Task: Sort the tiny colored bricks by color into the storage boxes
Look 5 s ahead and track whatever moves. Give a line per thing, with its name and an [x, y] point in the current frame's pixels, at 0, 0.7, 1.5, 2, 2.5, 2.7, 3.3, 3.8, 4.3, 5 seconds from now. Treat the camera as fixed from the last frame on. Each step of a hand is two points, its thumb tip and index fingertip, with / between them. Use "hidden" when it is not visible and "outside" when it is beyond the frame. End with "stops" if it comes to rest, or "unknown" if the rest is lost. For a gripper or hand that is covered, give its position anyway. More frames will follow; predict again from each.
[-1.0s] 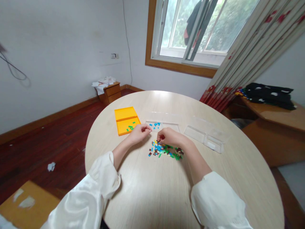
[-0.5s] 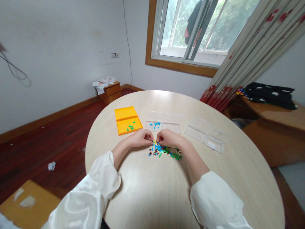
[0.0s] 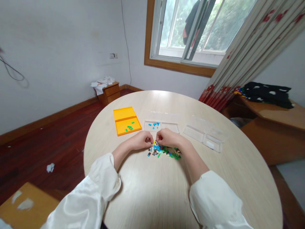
small blue brick: hidden hidden hidden hidden hidden hidden [156, 140] [156, 140] [156, 137] [161, 127]
right hand: [161, 142]/[157, 143] [160, 144]/[155, 145] [158, 145]/[154, 147] [159, 145]/[155, 146] [158, 142]/[156, 145] [159, 142]/[156, 143] [158, 140]/[156, 142] [159, 140]/[157, 143] [159, 137]/[157, 140] [163, 123]/[160, 117]

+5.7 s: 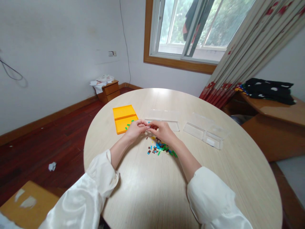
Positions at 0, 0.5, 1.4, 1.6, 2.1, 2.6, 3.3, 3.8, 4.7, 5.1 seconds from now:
small blue brick: hidden hidden hidden hidden [154, 141] [154, 141] [156, 124] [156, 125] hidden hidden
small blue brick: hidden hidden hidden hidden hidden hidden [149, 144] [151, 142] [150, 130] hidden
left hand: [151, 128]/[147, 126] [151, 125]/[146, 126] [151, 144]/[152, 143] [151, 147]/[151, 145] [149, 144]/[150, 145] [150, 150]/[152, 144] [149, 147]/[151, 145] [152, 144]/[151, 143] [150, 130]/[150, 130] [151, 139]/[151, 140]
right hand: [148, 129]/[146, 128] [149, 127]/[148, 129] [160, 139]/[156, 140] [160, 143]/[155, 143] [158, 142]/[155, 142] [156, 142]/[155, 142] [157, 126]/[155, 125] [160, 121]/[157, 119] [157, 123]/[153, 118] [163, 142]/[159, 143]

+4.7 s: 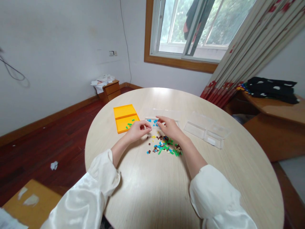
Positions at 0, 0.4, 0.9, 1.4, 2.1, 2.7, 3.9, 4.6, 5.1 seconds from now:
small blue brick: hidden hidden [157, 143] [157, 142] [159, 135] [160, 119] hidden hidden hidden
small blue brick: hidden hidden hidden [153, 144] [153, 141] [151, 134] [147, 127] [149, 126] [153, 126]
left hand: [151, 130]/[151, 130] [152, 138]/[152, 139] [153, 148]/[156, 147] [151, 146]/[154, 146] [152, 142]/[153, 142] [149, 136]/[151, 135] [148, 127]/[148, 125] [151, 127]/[148, 125] [150, 124]/[148, 125]
right hand: [158, 122]/[154, 117] [164, 142]/[160, 142] [163, 142]/[157, 144] [161, 142]/[158, 144] [161, 137]/[158, 138] [159, 120]/[158, 118] [154, 130]/[152, 133] [151, 128]/[146, 128] [154, 127]/[151, 127]

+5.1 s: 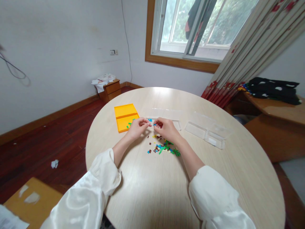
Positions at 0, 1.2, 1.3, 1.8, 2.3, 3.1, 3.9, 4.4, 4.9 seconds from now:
small blue brick: hidden hidden hidden hidden hidden hidden [159, 146] [159, 145] [161, 120]
left hand: [152, 124]/[149, 125] [148, 121]/[147, 125] [148, 122]/[147, 125] [148, 122]/[148, 125] [148, 123]/[148, 125] [153, 137]/[154, 137] [157, 148]/[158, 148] [152, 144]/[155, 147] [155, 145]/[156, 146]
right hand: [156, 127]/[153, 127] [153, 152]/[149, 152] [153, 152]/[150, 152] [150, 155]/[149, 152] [150, 153]/[148, 152] [164, 140]/[162, 143] [165, 140]/[162, 141] [163, 145]/[161, 147] [161, 119]/[160, 119]

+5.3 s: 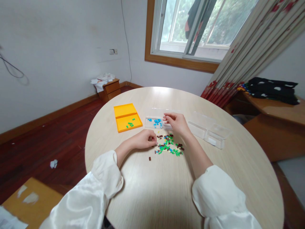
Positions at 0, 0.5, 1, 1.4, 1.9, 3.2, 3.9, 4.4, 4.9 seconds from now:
small brown brick: hidden hidden hidden [162, 136] [164, 130] [173, 124] stops
left hand: [156, 143]/[156, 145] [154, 137]/[148, 140] [153, 137]/[154, 139] [151, 134]/[152, 135] [149, 133]/[152, 134] [150, 132]/[151, 135] [150, 132]/[150, 135] [150, 133]/[151, 135] [152, 137]/[154, 137]
right hand: [166, 117]/[162, 114] [174, 133]/[171, 135] [170, 137]/[166, 138] [166, 136]/[163, 137] [167, 128]/[163, 130] [163, 138]/[157, 139] [162, 138]/[157, 138] [161, 139]/[157, 140] [163, 138]/[160, 139]

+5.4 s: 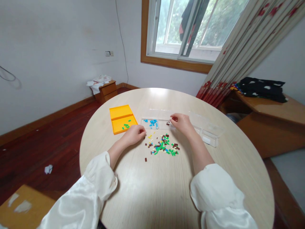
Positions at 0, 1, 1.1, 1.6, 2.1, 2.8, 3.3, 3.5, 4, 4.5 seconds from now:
small brown brick: [171, 119] [165, 123] stops
small brown brick: [146, 144] [146, 144] [146, 144] [146, 144] [146, 144] [146, 144] [145, 144] [145, 144] [145, 145] [172, 123]
left hand: [145, 133]/[145, 135] [144, 138]/[146, 139] [144, 138]/[145, 139] [148, 138]/[148, 140] [150, 133]/[149, 133] [142, 122]/[140, 129] [144, 125]/[141, 128] [141, 122]/[138, 126] [143, 125]/[141, 129] [151, 135]/[153, 135]
right hand: [172, 119]/[169, 118] [172, 139]/[166, 139] [172, 138]/[166, 138] [162, 136]/[157, 138] [149, 132]/[147, 133] [149, 141]/[144, 143] [150, 141]/[146, 142] [150, 144]/[145, 146] [150, 149]/[146, 150] [174, 125]/[171, 125]

